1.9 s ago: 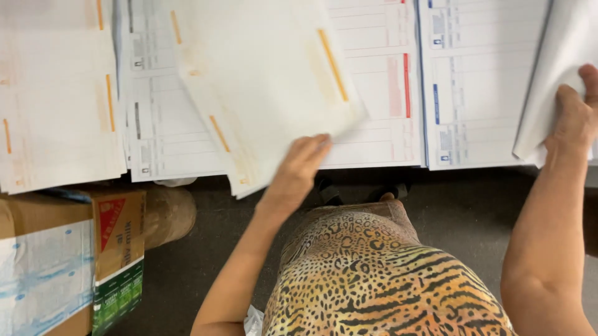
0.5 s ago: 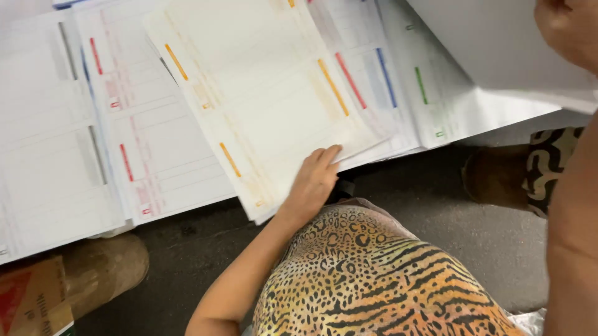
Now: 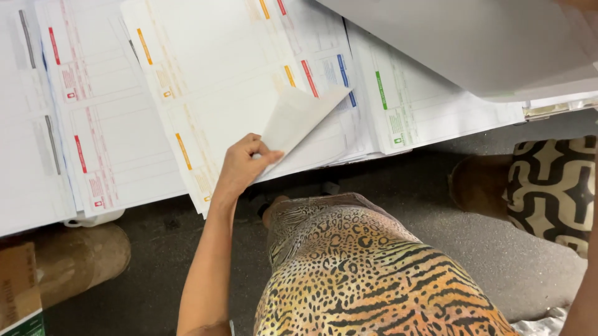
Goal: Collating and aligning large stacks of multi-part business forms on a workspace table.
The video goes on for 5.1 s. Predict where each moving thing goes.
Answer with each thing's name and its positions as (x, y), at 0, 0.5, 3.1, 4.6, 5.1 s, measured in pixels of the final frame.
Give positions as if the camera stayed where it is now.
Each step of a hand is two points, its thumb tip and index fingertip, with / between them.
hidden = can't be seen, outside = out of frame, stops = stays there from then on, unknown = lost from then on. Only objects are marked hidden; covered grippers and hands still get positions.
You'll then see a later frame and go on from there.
set of forms with orange-marked top sheet: (229, 89) (341, 71) hidden hidden hidden
left hand: (279, 156)/(268, 163) (399, 154)/(419, 141) outside (31, 211)/(41, 205) (99, 218)/(96, 214)

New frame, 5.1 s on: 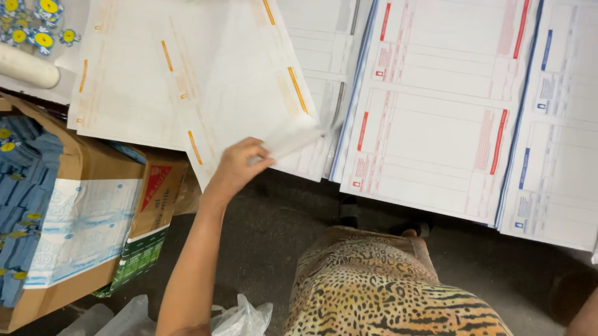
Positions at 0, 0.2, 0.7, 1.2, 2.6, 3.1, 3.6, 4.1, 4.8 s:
set of forms with orange-marked top sheet: (234, 79) (251, 73) (381, 97) (414, 95) (511, 122) (559, 113) (564, 115) outside outside
left hand: (269, 160)/(266, 155) (269, 131)/(255, 116) (420, 195)/(430, 184) (438, 189)/(422, 183) (529, 212)/(522, 205) (563, 199)/(539, 197) (546, 190)/(537, 179) outside outside

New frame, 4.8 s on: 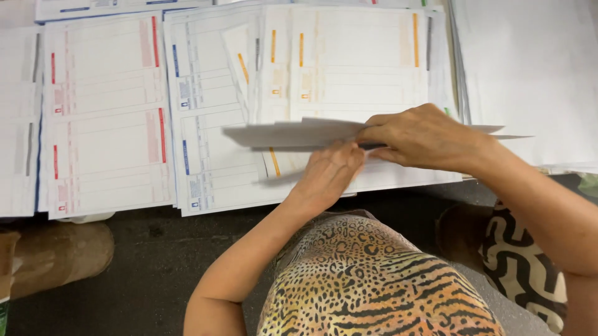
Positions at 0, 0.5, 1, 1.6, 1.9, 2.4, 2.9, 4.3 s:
thick bundle of collated forms: (364, 133) (317, 53) (344, 81) (291, 63) (289, 44) (308, 39) (320, 71) (513, 78)
left hand: (361, 166)/(354, 163) (266, 166)/(251, 138) (137, 67)/(179, 65) (146, 36)/(149, 16) (150, 70)/(104, 31) (165, 65)/(134, 36) (162, 89)/(103, 51) (375, 177)/(382, 165)
right hand: (378, 154)/(365, 137) (353, 67)/(341, 57) (462, 42)/(482, 14) (424, 64)/(441, 44) (407, 93)/(450, 73) (415, 78)/(445, 67) (405, 98)/(428, 75) (533, 149)/(555, 144)

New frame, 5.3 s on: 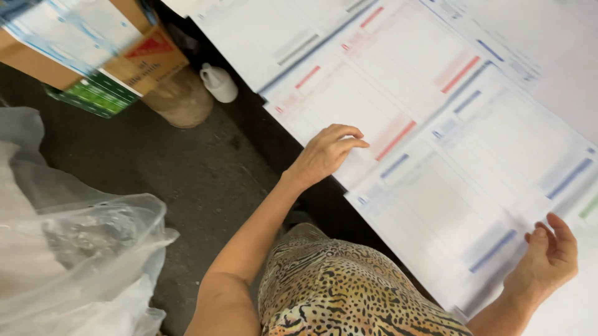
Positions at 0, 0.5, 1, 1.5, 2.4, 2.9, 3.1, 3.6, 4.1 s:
set of forms with orange-marked top sheet: hidden outside outside outside outside outside outside outside (347, 28)
left hand: (349, 149)/(363, 147) (281, 112)/(292, 109) (200, 100)/(209, 93) (149, 81)/(157, 75) outside outside outside outside (221, 44)/(235, 37)
right hand: (536, 236)/(549, 217) (413, 130)/(415, 134) outside outside outside (246, 57)/(249, 44) (248, 52)/(252, 49) (300, 31)/(333, 1) (311, 119)/(321, 112)

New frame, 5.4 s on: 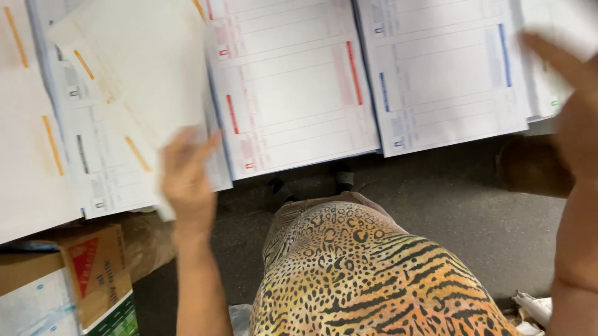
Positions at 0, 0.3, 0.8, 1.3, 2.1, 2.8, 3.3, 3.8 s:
set of forms with orange-marked top sheet: hidden (490, 63) (464, 58) (521, 57) (581, 34) outside outside (574, 7)
set of forms with orange-marked top sheet: (140, 84) (256, 83) (245, 81) (244, 56) (349, 63) (392, 27) (427, 136) (468, 87)
left hand: (196, 155)/(211, 138) (303, 171)/(307, 158) (289, 159)/(278, 157) (249, 132)/(224, 111) (386, 151)/(386, 145) (381, 112)/(381, 84) (480, 149)/(485, 132) (516, 121)/(496, 116)

